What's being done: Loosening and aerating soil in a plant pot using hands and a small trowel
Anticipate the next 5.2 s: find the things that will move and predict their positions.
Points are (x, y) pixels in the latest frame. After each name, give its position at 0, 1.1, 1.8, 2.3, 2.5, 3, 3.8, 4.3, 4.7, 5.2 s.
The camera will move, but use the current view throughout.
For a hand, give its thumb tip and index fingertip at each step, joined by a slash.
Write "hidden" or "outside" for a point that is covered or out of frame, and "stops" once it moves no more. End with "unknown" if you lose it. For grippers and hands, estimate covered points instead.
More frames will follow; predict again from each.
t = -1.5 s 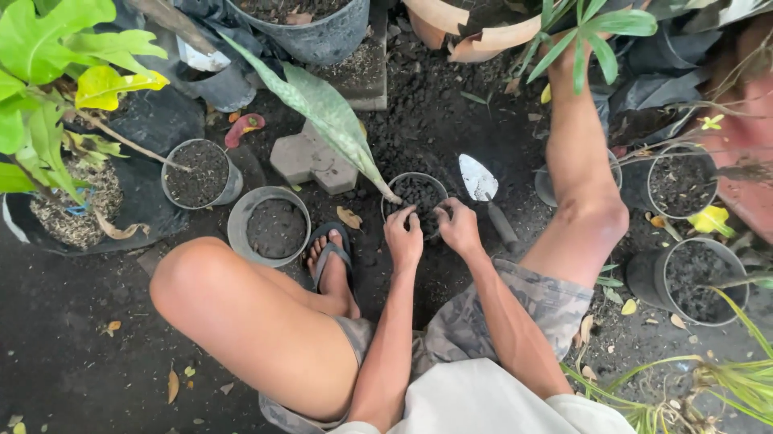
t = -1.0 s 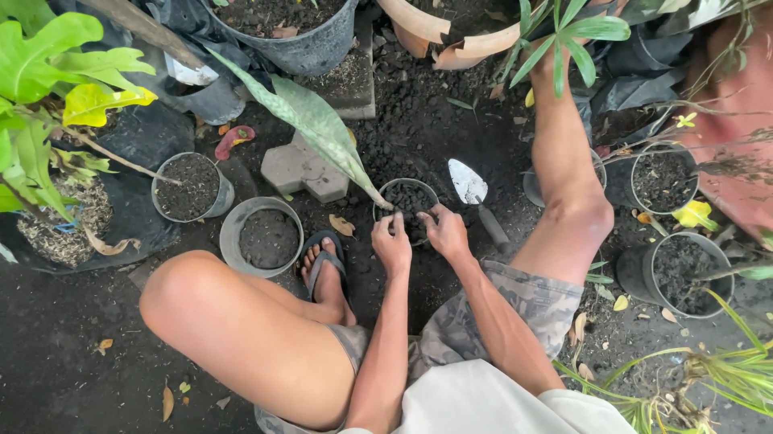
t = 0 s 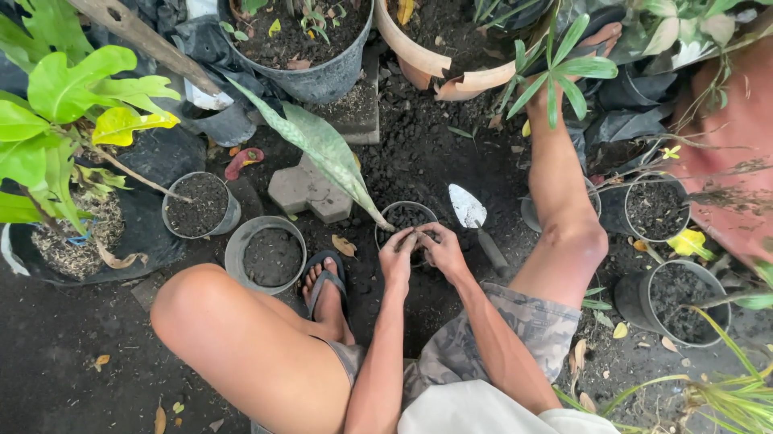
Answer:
left hand: (415, 234)/(413, 227) (400, 240)/(399, 234) (411, 248)/(411, 244) (404, 247)/(404, 236) (399, 246)/(400, 235) (418, 241)/(415, 221) (393, 247)/(384, 233) (389, 237)/(370, 223) (377, 246)/(377, 225) (378, 244)/(376, 228)
right hand: (423, 235)/(416, 231) (429, 242)/(426, 233) (436, 228)/(430, 218) (422, 226)/(441, 217) (462, 208)/(453, 220) (458, 229)/(451, 212) (441, 238)/(438, 222) (413, 236)/(415, 239) (403, 234)/(417, 235) (399, 234)/(414, 234)

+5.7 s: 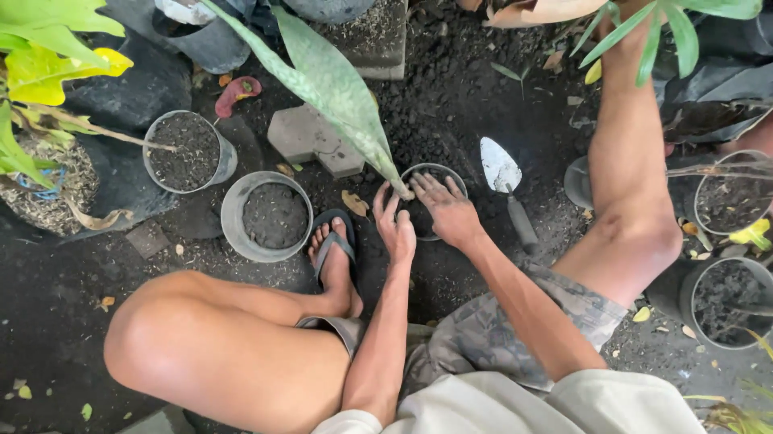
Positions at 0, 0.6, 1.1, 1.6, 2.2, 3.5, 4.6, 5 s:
left hand: (405, 217)/(402, 185) (400, 195)/(389, 188) (399, 193)/(389, 187) (399, 192)/(393, 180) (400, 198)/(395, 187) (385, 198)/(392, 180) (408, 206)/(386, 194) (406, 206)/(387, 196)
right hand: (443, 211)/(415, 180) (424, 210)/(428, 181) (435, 190)/(450, 186) (431, 200)/(435, 204) (459, 165)/(455, 166) (443, 229)/(449, 228) (436, 215)/(475, 178) (411, 212)/(457, 180)

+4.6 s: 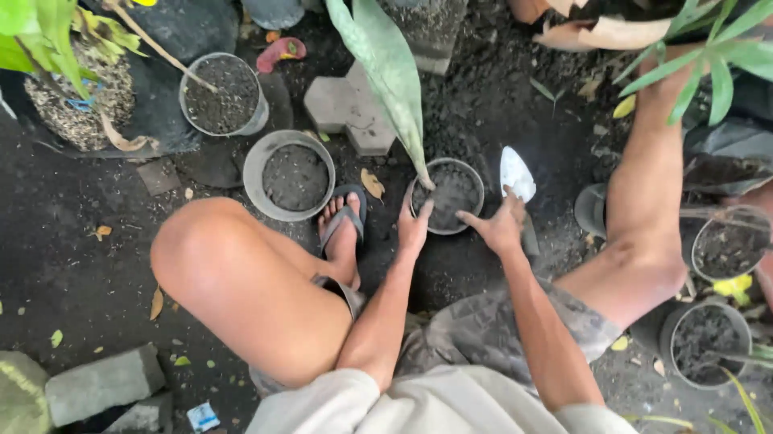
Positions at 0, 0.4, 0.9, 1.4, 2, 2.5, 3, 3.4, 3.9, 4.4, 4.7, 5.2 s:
left hand: (435, 199)/(415, 183) (431, 199)/(414, 186) (443, 197)/(416, 180) (430, 203)/(414, 182) (428, 189)/(415, 179) (435, 194)/(417, 181) (427, 195)/(416, 184) (422, 176)/(426, 170) (432, 187)/(423, 181) (440, 179)/(430, 182) (434, 178)/(425, 180) (448, 192)/(413, 185)
right hand: (461, 214)/(506, 186) (439, 205)/(489, 185) (442, 206)/(479, 188) (444, 199)/(491, 194) (450, 207)/(483, 193) (445, 200)/(486, 196) (448, 179)/(465, 166) (441, 180)/(465, 165) (444, 175)/(450, 169) (458, 176)/(460, 171) (455, 174)/(456, 173) (464, 181)/(468, 189)

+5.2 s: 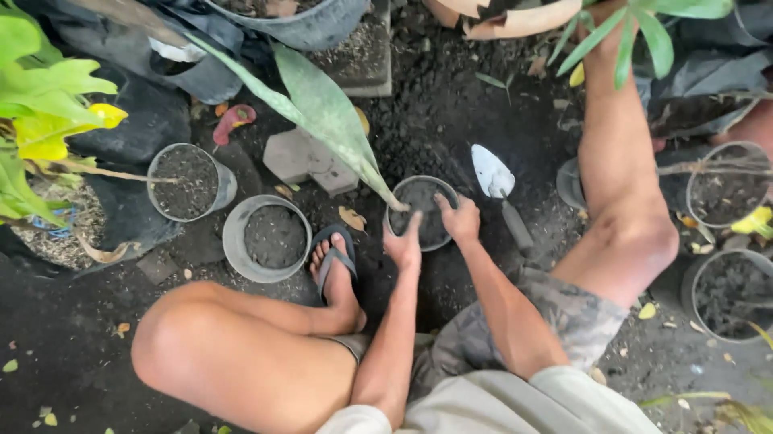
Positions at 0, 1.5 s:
right hand: (438, 195)/(446, 200) (457, 224)/(448, 229)

